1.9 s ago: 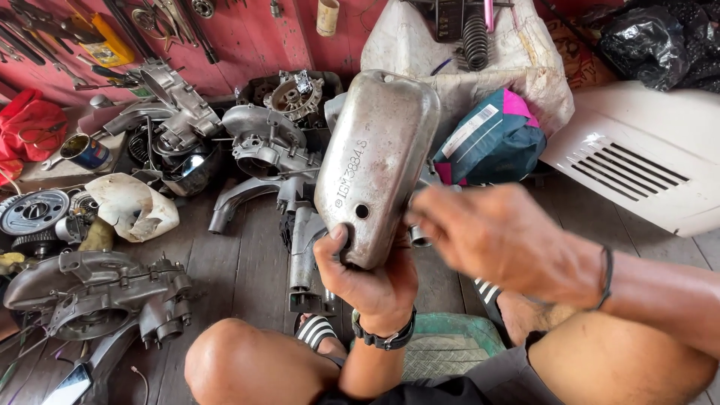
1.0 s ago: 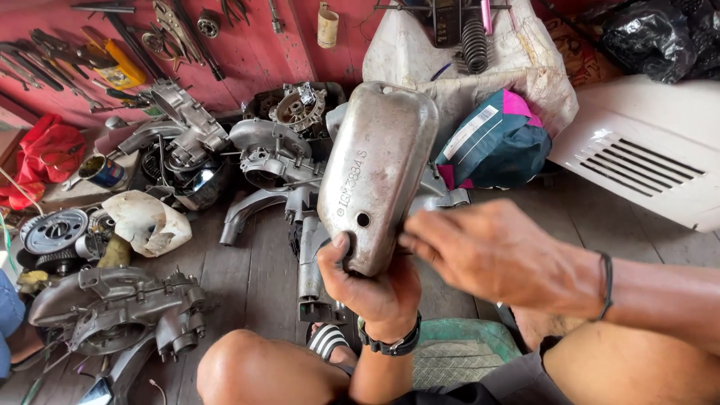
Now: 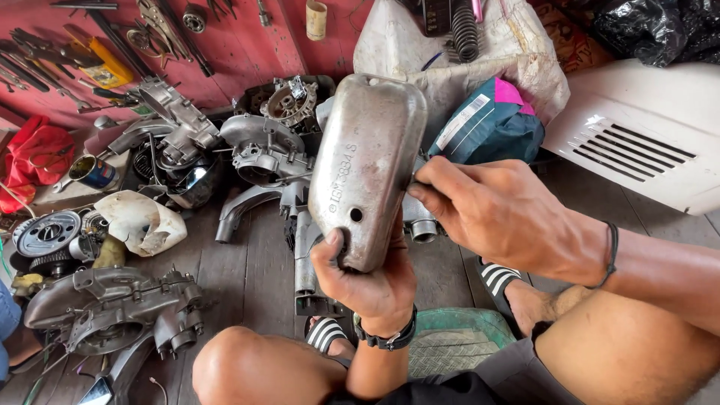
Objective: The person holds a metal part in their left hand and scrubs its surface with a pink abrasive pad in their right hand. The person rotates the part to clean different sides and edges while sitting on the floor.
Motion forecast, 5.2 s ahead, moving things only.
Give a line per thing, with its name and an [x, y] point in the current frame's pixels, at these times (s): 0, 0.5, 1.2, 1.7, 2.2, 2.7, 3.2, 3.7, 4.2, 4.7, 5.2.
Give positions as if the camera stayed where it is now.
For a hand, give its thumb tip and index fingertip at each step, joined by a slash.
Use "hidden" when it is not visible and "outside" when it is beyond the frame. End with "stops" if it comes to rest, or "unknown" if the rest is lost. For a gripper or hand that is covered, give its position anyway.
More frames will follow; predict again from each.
small dark abrasive piece: [413, 181] [415, 180] [417, 179] hidden hidden hidden [408, 198] [407, 203] [406, 208] [405, 213] hidden
left hand: [331, 236]/[346, 189] [329, 235]/[349, 195] [332, 237]/[347, 190] [327, 238]/[347, 197] [329, 240]/[350, 203] [327, 239]/[348, 199] [329, 239]/[344, 192] [328, 237]/[344, 192] [330, 233]/[354, 191] [327, 238]/[349, 193] [329, 237]/[355, 194]
right hand: [422, 193]/[430, 186] [412, 230]/[417, 220] [423, 191]/[433, 183] [413, 229]/[418, 218] [410, 241]/[417, 233] [412, 225]/[426, 221] [417, 206]/[429, 201] [420, 204]/[430, 197] [414, 229]/[421, 222] [417, 222]/[422, 212] [413, 231]/[420, 221]

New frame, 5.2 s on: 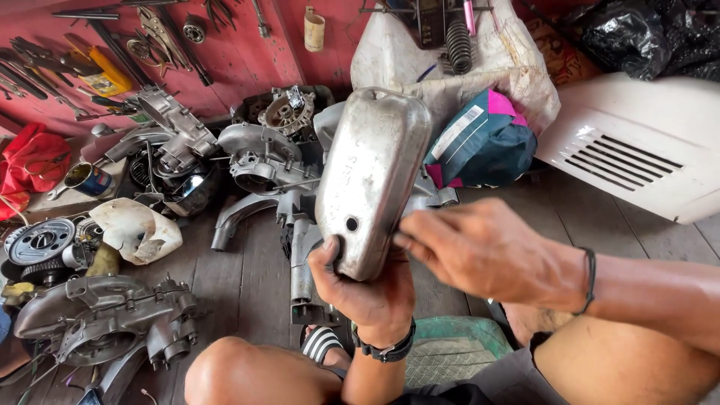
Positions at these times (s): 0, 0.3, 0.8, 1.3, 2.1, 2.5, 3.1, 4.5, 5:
small dark abrasive piece: hidden hidden hidden [405, 216] [395, 236] [407, 205] [404, 223] [407, 200] [407, 210]
right hand: [408, 238]/[415, 228] [411, 245]/[411, 237] [408, 249]/[413, 243] [414, 226]/[417, 213] [412, 249]/[410, 236] [417, 218]/[426, 211] [417, 232]/[420, 222] [417, 212]/[424, 200] [416, 219]/[419, 209]

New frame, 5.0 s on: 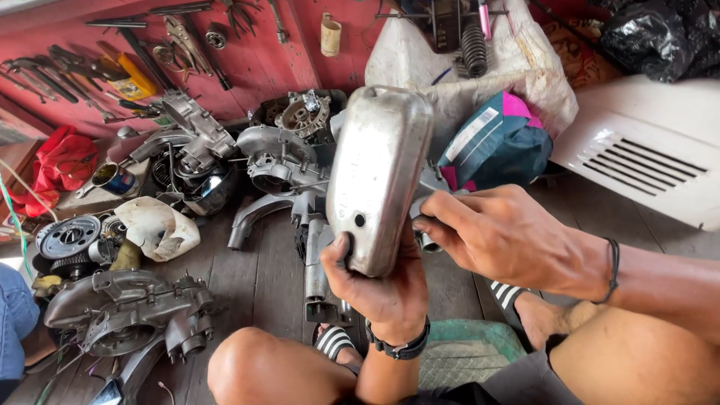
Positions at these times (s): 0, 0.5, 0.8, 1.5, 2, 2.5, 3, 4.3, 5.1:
silver metal cover with a hole and stamped lettering: [378, 179] [390, 181] [388, 181] [376, 183] [369, 188] [389, 189] [385, 189] [403, 169] [406, 176]
small dark abrasive piece: [421, 215] [422, 216] [424, 216] [428, 216] [430, 216] [426, 216] [412, 221] [444, 182] [428, 214]
left hand: [339, 240]/[356, 206] [348, 241]/[371, 202] [345, 241]/[368, 203] [341, 242]/[361, 201] [343, 234]/[356, 206] [358, 235]/[375, 203] [351, 239]/[373, 209] [359, 218]/[386, 189] [367, 216]/[389, 189]
right hand: [429, 224]/[432, 214] [433, 225]/[436, 216] [423, 234]/[436, 230] [409, 230]/[419, 221] [435, 223]/[438, 212] [428, 224]/[429, 205] [414, 229]/[410, 211] [441, 195]/[447, 169] [432, 223]/[433, 214]

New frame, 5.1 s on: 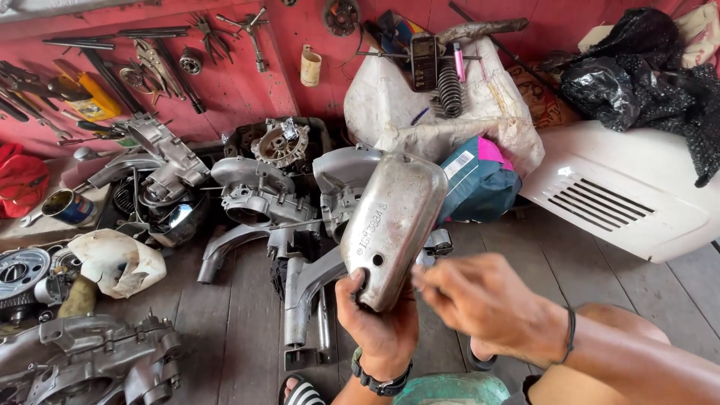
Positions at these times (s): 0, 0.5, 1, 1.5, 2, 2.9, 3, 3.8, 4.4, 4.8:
small dark abrasive piece: [420, 277] [422, 275] [446, 260] [441, 251] [434, 269] [437, 255] [421, 281] [436, 271] [434, 280] [411, 298]
right hand: [423, 284]/[425, 279] [423, 281]/[426, 280] [442, 266]/[456, 258] [439, 257]/[448, 244] [432, 274]/[440, 267] [434, 259]/[445, 250] [419, 285]/[432, 282] [430, 273]/[444, 271] [433, 280]/[445, 279] [414, 305]/[422, 301]

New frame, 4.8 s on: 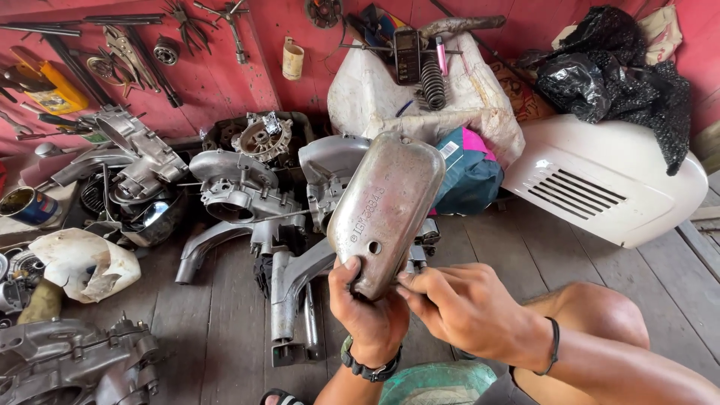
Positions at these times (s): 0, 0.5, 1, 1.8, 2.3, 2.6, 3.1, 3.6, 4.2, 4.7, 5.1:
small dark abrasive piece: [403, 283] [438, 230] [407, 281] [430, 251] [432, 254] [429, 259] [407, 289] [437, 249] [441, 241] [428, 263] [444, 242]
left hand: [348, 266]/[360, 234] [355, 265]/[365, 236] [351, 265]/[362, 237] [353, 264]/[361, 236] [351, 268]/[358, 242] [350, 270]/[360, 239] [347, 269]/[361, 241] [351, 271]/[362, 250] [353, 271]/[362, 245] stops
right hand: [405, 291]/[414, 286] [437, 238]/[448, 225] [405, 283]/[419, 278] [424, 260]/[432, 248] [429, 263]/[439, 252] [428, 270]/[439, 257] [405, 297]/[417, 291] [436, 258]/[448, 251] [436, 254]/[452, 243] [424, 268]/[441, 263] [437, 250]/[456, 240]

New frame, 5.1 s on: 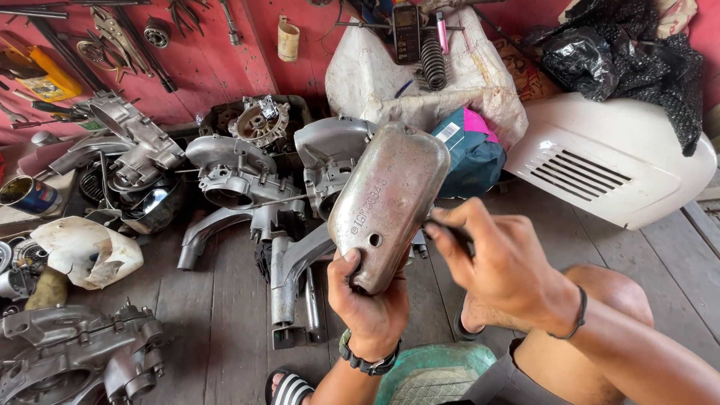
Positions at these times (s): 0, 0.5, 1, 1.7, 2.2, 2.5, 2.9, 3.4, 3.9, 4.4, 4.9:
small dark abrasive piece: [439, 224] [429, 235] [418, 252] [422, 243] [437, 226] [435, 219] [445, 209] [435, 225] [425, 231] stops
left hand: [348, 255]/[358, 225] [345, 250]/[363, 225] [348, 258]/[356, 228] [350, 256]/[358, 231] [353, 250]/[370, 223] [355, 246]/[371, 224] [358, 246]/[374, 227] [358, 250]/[373, 227] [355, 259]/[357, 230] stops
right hand: [432, 232]/[451, 222] [425, 244]/[440, 234] [416, 260]/[433, 250] [421, 251]/[434, 239] [427, 231]/[441, 215] [433, 224]/[437, 208] [439, 215]/[452, 206] [426, 233]/[435, 223] [424, 238]/[441, 232] stops

